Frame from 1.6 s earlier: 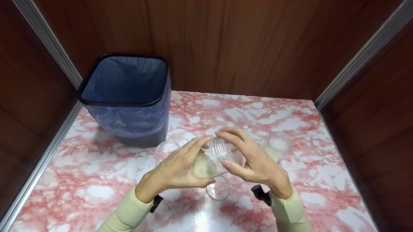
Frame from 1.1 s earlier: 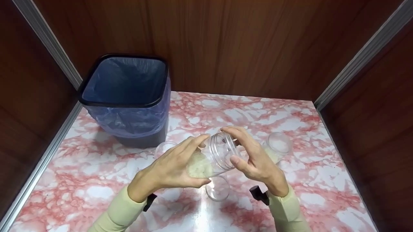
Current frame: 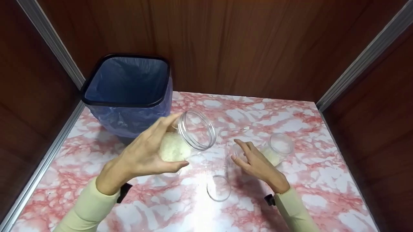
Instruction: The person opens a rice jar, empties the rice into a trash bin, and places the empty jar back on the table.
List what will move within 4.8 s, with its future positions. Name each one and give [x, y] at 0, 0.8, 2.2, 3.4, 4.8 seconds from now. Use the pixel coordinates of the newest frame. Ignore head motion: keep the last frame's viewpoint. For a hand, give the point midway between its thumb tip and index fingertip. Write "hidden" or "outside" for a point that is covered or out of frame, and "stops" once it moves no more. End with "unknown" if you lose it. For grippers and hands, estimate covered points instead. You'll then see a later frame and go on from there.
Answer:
clear plastic rice jar: [185, 139] [164, 118] [137, 91] [120, 82] [109, 84]
clear round jar lid: [239, 153] [239, 167] hidden hidden hidden
left hand: [187, 138] [165, 119] [140, 93] [123, 81] [111, 84]
right hand: [236, 146] [236, 164] [237, 171] stops

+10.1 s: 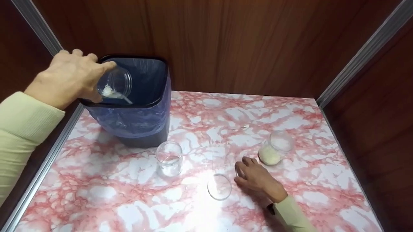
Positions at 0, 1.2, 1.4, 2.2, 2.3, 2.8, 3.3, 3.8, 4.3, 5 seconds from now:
clear plastic rice jar: [111, 81] [107, 78] [104, 74] [111, 79] [112, 78] [112, 76] [114, 75] [122, 75] [139, 91] [154, 103]
left hand: [110, 82] [126, 77] [122, 73] [113, 73] [112, 75] [113, 76] [116, 76] [128, 74] [143, 89] [159, 104]
right hand: [239, 172] [239, 171] [239, 171] [239, 171] [238, 171] [238, 171] [239, 172] [240, 172] [240, 171] [245, 161]

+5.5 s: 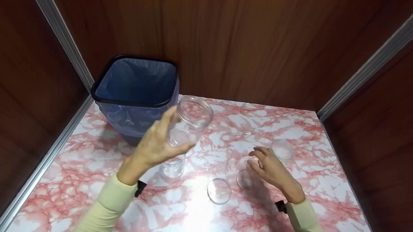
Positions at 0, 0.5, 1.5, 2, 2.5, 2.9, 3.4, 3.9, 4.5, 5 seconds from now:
clear plastic rice jar: [190, 124] [204, 140] [209, 157] [205, 156] stops
clear plastic rice jar: [279, 154] [279, 154] [279, 154] [279, 154] [273, 157] [271, 155] [260, 155] [247, 169] [235, 170] [233, 173]
clear round jar lid: [283, 150] [283, 150] [283, 150] [283, 150] [281, 149] [282, 148] [276, 149] [261, 163] [249, 163] [246, 168]
left hand: [189, 125] [209, 142] [211, 158] [206, 158] [205, 156] [207, 154] [232, 163] [247, 170] [240, 168] [236, 171]
right hand: [253, 157] [271, 145] [276, 143] [274, 143] [274, 143] [275, 141] [269, 141] [253, 156] [244, 150] [242, 153]

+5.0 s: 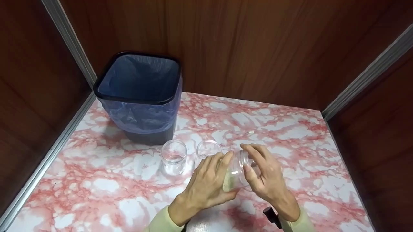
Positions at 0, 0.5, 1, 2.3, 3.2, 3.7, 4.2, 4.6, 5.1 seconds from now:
clear plastic rice jar: [236, 172] [231, 183] [226, 172] [223, 174] [224, 175] [206, 156] [185, 138] [167, 116] [145, 95]
clear round jar lid: [249, 167] [244, 177] [241, 167] [238, 169] [247, 169] [264, 158] [272, 164] [272, 170] hidden
left hand: [239, 170] [234, 181] [228, 172] [228, 172] [226, 175] [209, 155] [187, 138] [169, 117] [147, 95]
right hand: [245, 152] [237, 172] [237, 154] [232, 156] [245, 162] [261, 148] [267, 154] [267, 163] [270, 166]

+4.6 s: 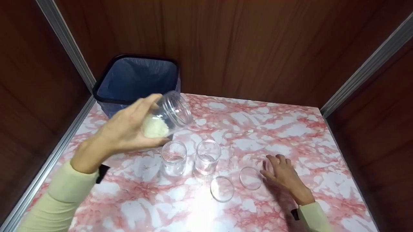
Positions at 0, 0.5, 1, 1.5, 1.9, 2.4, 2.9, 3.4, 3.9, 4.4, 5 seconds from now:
clear plastic rice jar: [166, 117] [143, 97] [132, 84] [123, 77] stops
left hand: [167, 118] [145, 97] [135, 85] [127, 75] [125, 75] [122, 75] [121, 79] stops

